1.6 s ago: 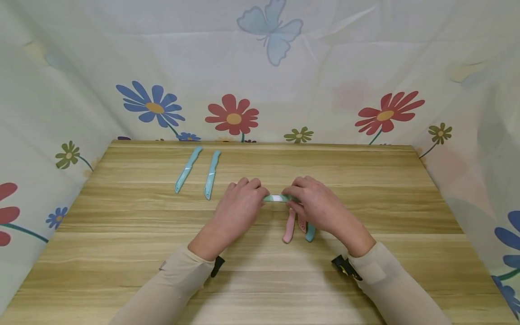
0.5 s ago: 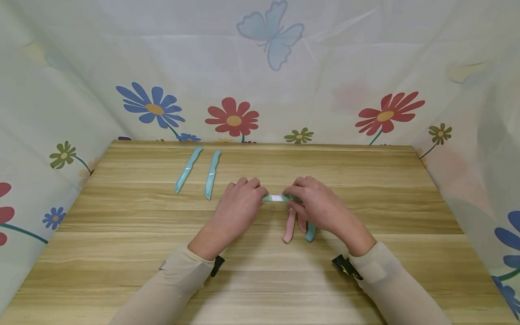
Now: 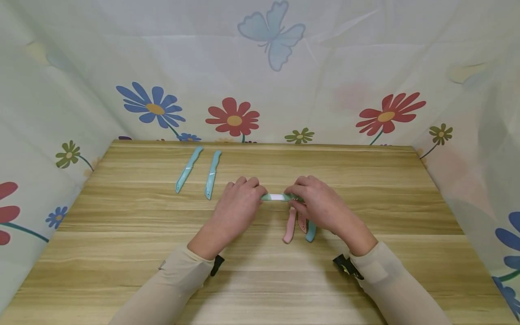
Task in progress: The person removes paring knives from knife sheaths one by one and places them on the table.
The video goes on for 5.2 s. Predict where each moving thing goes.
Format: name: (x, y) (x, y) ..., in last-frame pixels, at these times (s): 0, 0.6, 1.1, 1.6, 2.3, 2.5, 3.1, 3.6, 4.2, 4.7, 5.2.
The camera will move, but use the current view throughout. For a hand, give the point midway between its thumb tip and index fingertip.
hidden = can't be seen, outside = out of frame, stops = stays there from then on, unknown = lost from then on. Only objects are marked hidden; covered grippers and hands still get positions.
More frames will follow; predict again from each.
green-handled paring knife: (268, 197) (267, 196) (266, 196) (265, 196) (263, 196) (263, 196) (261, 195) (260, 194) (257, 193) (255, 190) (253, 190)
green knife sheath: (291, 197) (292, 197) (293, 197) (294, 196) (296, 196) (296, 196) (298, 195) (300, 195) (302, 193) (302, 191) (295, 189)
left hand: (258, 200) (257, 199) (257, 199) (256, 197) (254, 197) (254, 198) (252, 196) (250, 195) (248, 193) stops
right hand: (281, 200) (282, 200) (282, 199) (284, 199) (285, 198) (285, 198) (286, 197) (288, 196) (290, 194) (291, 192) (283, 186)

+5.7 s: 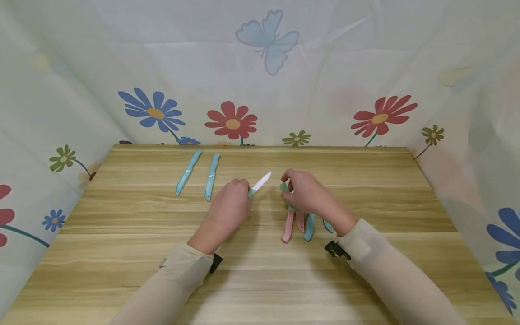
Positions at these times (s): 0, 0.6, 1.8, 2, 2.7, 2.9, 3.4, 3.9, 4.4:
green-handled paring knife: (252, 191) (259, 196) (271, 200) (272, 200) (270, 207) (270, 210) (268, 230) stops
green knife sheath: (287, 192) (279, 208) (282, 220) stops
left hand: (243, 196) (251, 199) (263, 207) (264, 207) (265, 206) (263, 205) (256, 196) (240, 182) (218, 168)
right hand: (275, 187) (270, 193) (275, 207) (274, 208) (277, 200) (277, 202) (272, 195) (264, 194) (254, 194)

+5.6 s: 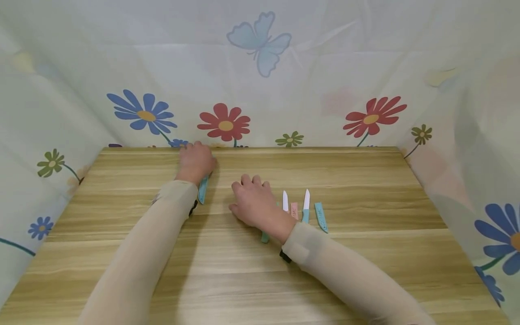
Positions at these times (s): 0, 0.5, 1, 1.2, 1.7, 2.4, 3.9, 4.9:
blue-handled paring knife: (205, 180) (209, 179) (216, 178) (216, 178) (217, 176) (224, 166) (249, 181) (256, 187)
blue knife sheath: (202, 191) (211, 192) (222, 190) (222, 190) (225, 187) (238, 180) (271, 186) (278, 188)
left hand: (206, 158) (204, 157) (205, 161) (205, 161) (204, 160) (211, 156) (227, 171) (234, 182)
right hand: (228, 198) (223, 197) (224, 202) (225, 200) (229, 197) (241, 188) (272, 189) (280, 189)

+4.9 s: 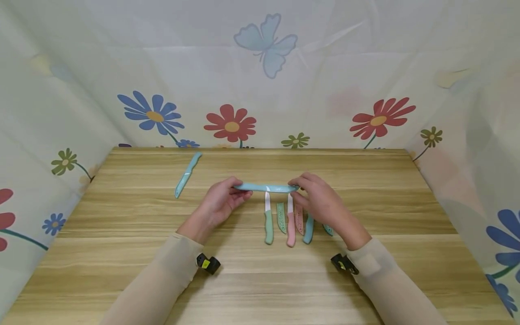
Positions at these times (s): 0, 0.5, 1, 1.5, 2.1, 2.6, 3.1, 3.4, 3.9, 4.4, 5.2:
blue-handled paring knife: (261, 188) (262, 190) (262, 189) (263, 189) (261, 191) (260, 192) (261, 192) (261, 192) (262, 194) (265, 198) (269, 203)
blue knife sheath: (282, 189) (283, 191) (283, 189) (283, 189) (281, 191) (279, 192) (279, 192) (279, 192) (281, 194) (283, 199) (284, 204)
left hand: (239, 182) (240, 185) (240, 183) (244, 176) (254, 189) (254, 192) (253, 193) (253, 194) (253, 194) (257, 199) (262, 204)
right hand: (284, 190) (285, 192) (286, 191) (286, 190) (284, 191) (282, 193) (282, 192) (282, 193) (281, 193) (277, 195) (273, 204)

